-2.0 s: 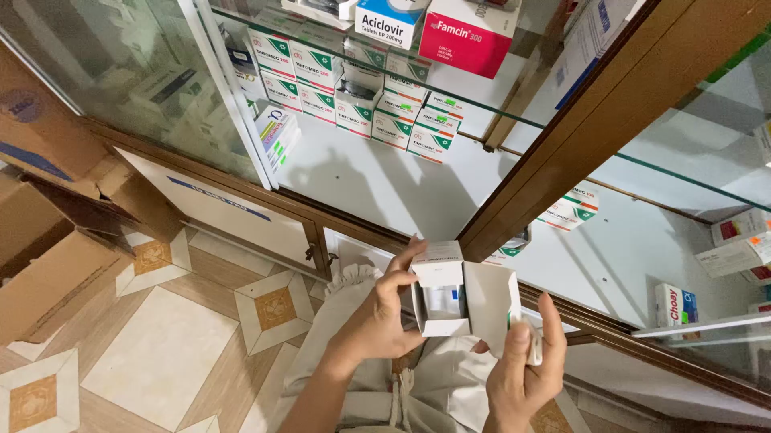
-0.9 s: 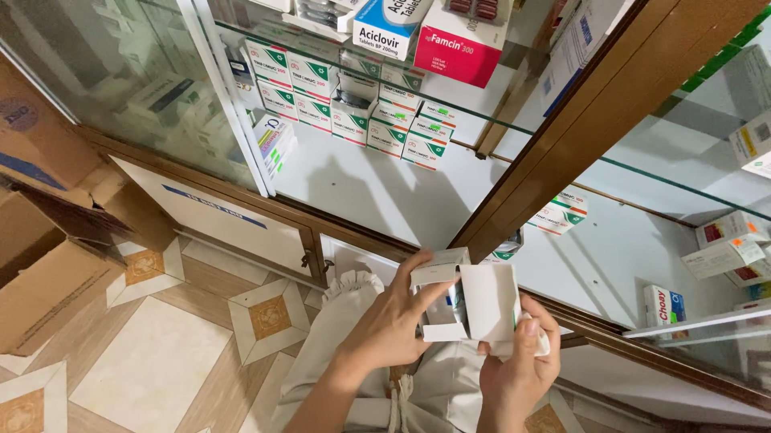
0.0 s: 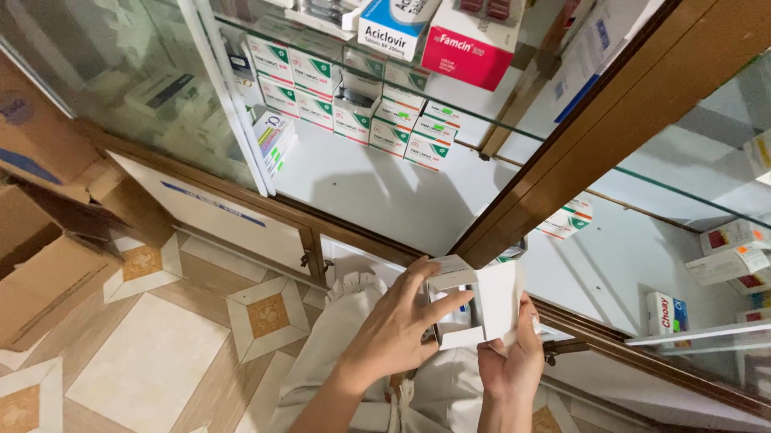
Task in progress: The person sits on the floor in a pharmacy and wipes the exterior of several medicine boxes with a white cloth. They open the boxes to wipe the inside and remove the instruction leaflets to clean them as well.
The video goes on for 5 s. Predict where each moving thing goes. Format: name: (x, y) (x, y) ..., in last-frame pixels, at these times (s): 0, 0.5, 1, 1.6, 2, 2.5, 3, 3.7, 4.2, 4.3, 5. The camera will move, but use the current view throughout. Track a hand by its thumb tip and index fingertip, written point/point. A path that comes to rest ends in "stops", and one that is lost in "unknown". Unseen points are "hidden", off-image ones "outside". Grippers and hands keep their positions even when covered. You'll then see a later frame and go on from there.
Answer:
white and green Tinfomuc medicine box: (464, 308) (458, 305) (446, 295) (432, 289) (433, 290) (427, 287) (434, 279) (434, 130) (458, 110) stops
white cloth: (525, 331) (529, 333) (497, 333) (461, 341) (461, 343) (453, 344) (456, 329) (478, 321) (492, 327) (495, 328) (511, 334)
left hand: (437, 339)/(466, 293) (433, 340)/(457, 284) (430, 332)/(438, 279) (432, 325)/(415, 276) (432, 326)/(417, 279) (437, 333)/(420, 261) (436, 321)/(423, 261) (456, 146)/(420, 116) (470, 119)/(453, 115) (471, 114)/(455, 104) (459, 153)/(460, 128)
right hand: (529, 308)/(521, 298) (541, 313)/(523, 296) (489, 324)/(487, 302) (437, 325)/(445, 298) (438, 324)/(439, 304) (427, 331)/(429, 308) (437, 320)/(438, 295) (461, 302)/(459, 285) (447, 320)/(440, 308) (443, 323)/(440, 309) (502, 320)/(492, 308)

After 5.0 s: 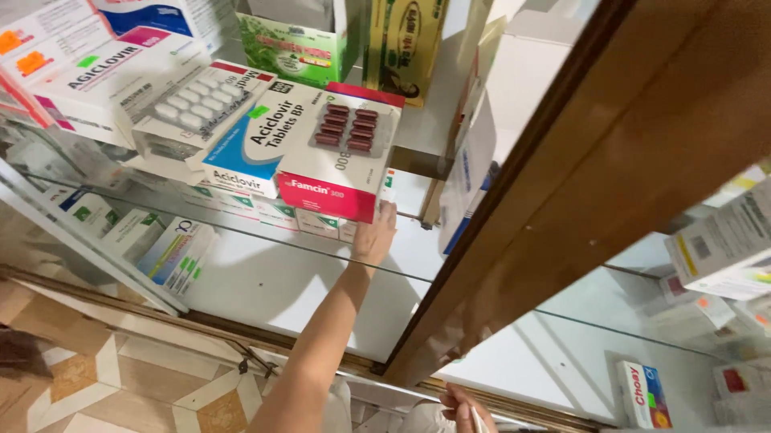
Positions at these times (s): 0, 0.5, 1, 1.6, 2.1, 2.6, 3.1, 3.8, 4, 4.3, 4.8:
white and green Tinfomuc medicine box: (385, 184) (368, 181) stops
white cloth: (477, 420) hidden hidden outside outside outside outside outside outside outside outside
white and green Tinfomuc medicine box: hidden (515, 295) (550, 325) outside outside (366, 430) (365, 421) outside outside outside outside
left hand: (395, 227)/(391, 203) (341, 336)/(334, 315) (374, 432)/(373, 396) outside/(363, 425) outside/(319, 425) outside/(320, 420) outside/(322, 414) outside outside outside/(333, 432) outside
right hand: (465, 405)/(455, 389) (492, 298)/(522, 288) (526, 327)/(560, 325) outside outside/(463, 428) outside/(448, 415) outside outside outside outside outside

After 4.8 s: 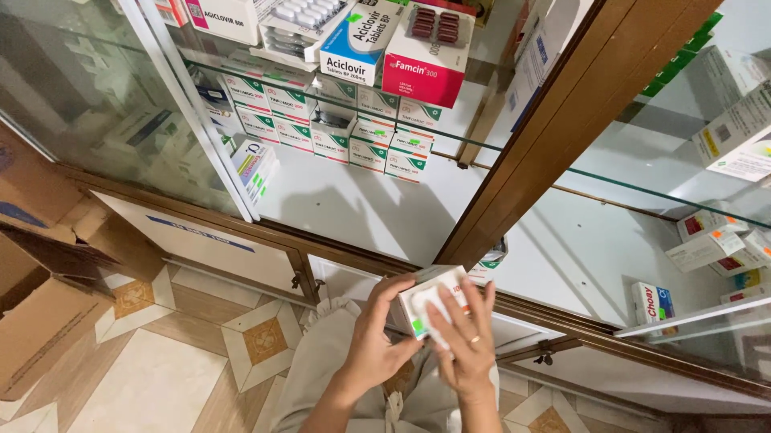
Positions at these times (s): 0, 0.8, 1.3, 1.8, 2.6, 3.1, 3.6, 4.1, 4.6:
white cloth: (436, 310) (454, 299) (436, 304) (426, 304) (430, 300) (407, 329) (409, 311) (456, 320) (398, 320)
white and green Tinfomuc medicine box: (431, 303) (427, 303) (430, 302) (425, 301) (411, 314) (394, 304) (396, 304) (400, 294) (398, 287)
left hand: (423, 332)/(407, 280) (415, 332)/(405, 285) (414, 336)/(414, 291) (418, 331)/(399, 278) (383, 287)/(410, 268) (355, 278)/(389, 267) (358, 283)/(386, 268) (353, 289)/(396, 271) (358, 293)/(398, 280)
right hand: (431, 332)/(426, 305) (475, 315)/(448, 294) (447, 326)/(419, 302) (448, 329)/(421, 313) (438, 327)/(429, 298) (433, 352)/(408, 336) (387, 354)/(399, 308) (441, 331)/(457, 307) (403, 338)/(392, 312)

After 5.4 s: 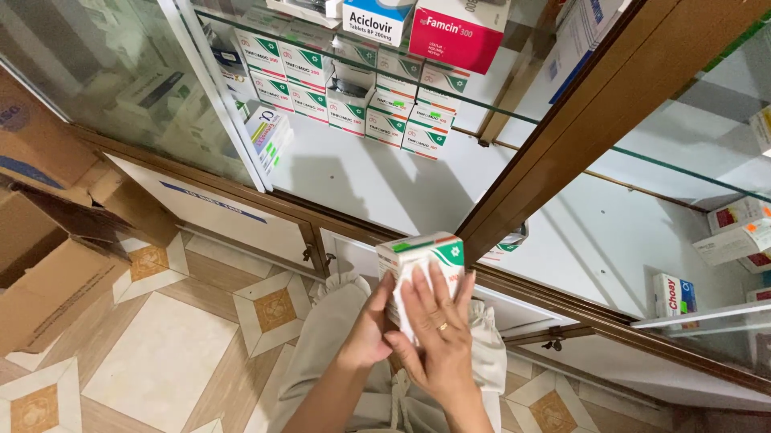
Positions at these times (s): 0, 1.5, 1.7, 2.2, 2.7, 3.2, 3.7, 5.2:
white cloth: (416, 289) (465, 295) (444, 296) (446, 290) (424, 304) (484, 304) (485, 304) (436, 274)
white and green Tinfomuc medicine box: (422, 277) (430, 278) (420, 272) (427, 278) (420, 275) (438, 275) (432, 271) (438, 277)
left hand: (386, 276)/(418, 269) (403, 279)/(402, 246) (389, 272)/(397, 241) (404, 279)/(404, 250) (395, 273)/(398, 248) (398, 273)/(408, 246) (390, 281)/(400, 241) (398, 289)/(400, 244)
right hand: (389, 327)/(409, 282) (457, 308)/(466, 279) (435, 314)/(438, 287) (437, 307)/(445, 276) (402, 333)/(419, 289) (474, 313)/(482, 282) (484, 308)/(485, 287) (417, 306)/(427, 272)

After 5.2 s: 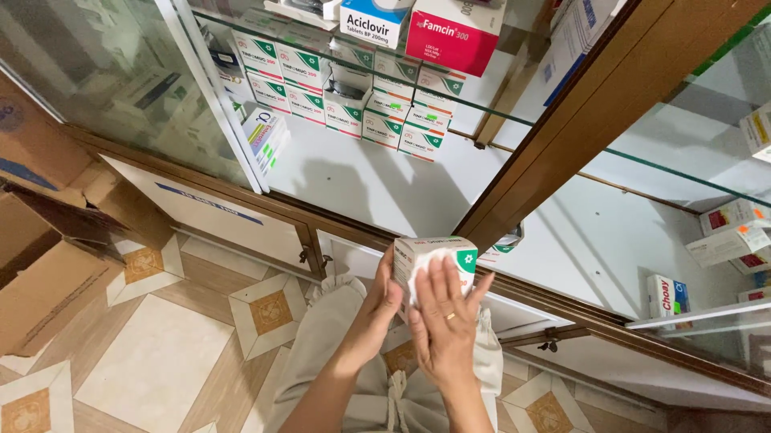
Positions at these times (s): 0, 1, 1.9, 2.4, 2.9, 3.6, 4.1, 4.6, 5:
white cloth: (431, 272) (453, 280) (389, 296) (450, 271) (430, 275) (411, 279) (420, 283) stops
white and green Tinfomuc medicine box: (434, 275) (410, 280) (403, 265) (408, 265) (391, 251) (381, 122) (390, 99) (380, 97) (377, 105)
left hand: (393, 287)/(396, 243) (380, 269)/(381, 242) (360, 257)/(394, 254) (383, 265)/(399, 256) (407, 282)/(365, 254) (394, 141)/(352, 138) (409, 118)/(365, 101) (409, 97)/(367, 85) (387, 128)/(370, 118)
right hand: (412, 304)/(422, 270) (466, 296)/(460, 277) (385, 321)/(385, 296) (429, 300)/(447, 270) (419, 302)/(426, 280) (425, 293)/(422, 277) (434, 294)/(431, 281) stops

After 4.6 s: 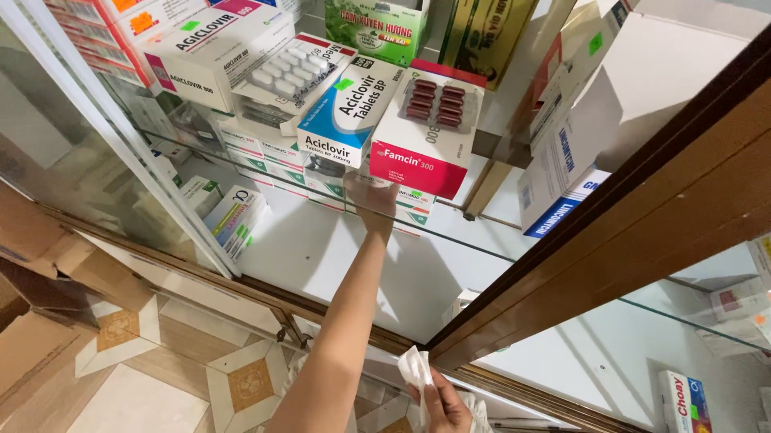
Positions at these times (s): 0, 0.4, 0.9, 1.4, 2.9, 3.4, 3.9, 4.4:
white cloth: (416, 370) (416, 375) (446, 394) (546, 420) outside (386, 432) outside outside
open Tinfomuc box with sachets: (467, 310) (467, 310) (467, 310) (477, 304) (394, 364) (378, 376) (381, 382) (368, 366)
left hand: (403, 177)/(359, 166) (381, 204)/(364, 194) (402, 316)/(395, 299) (444, 325)/(461, 284) (355, 404)/(368, 354) (334, 378)/(371, 372) (338, 394)/(372, 387) (309, 376)/(367, 367)
right hand: (430, 386)/(425, 369) (428, 391)/(427, 373) (456, 406)/(452, 389) outside/(559, 419) outside outside outside outside

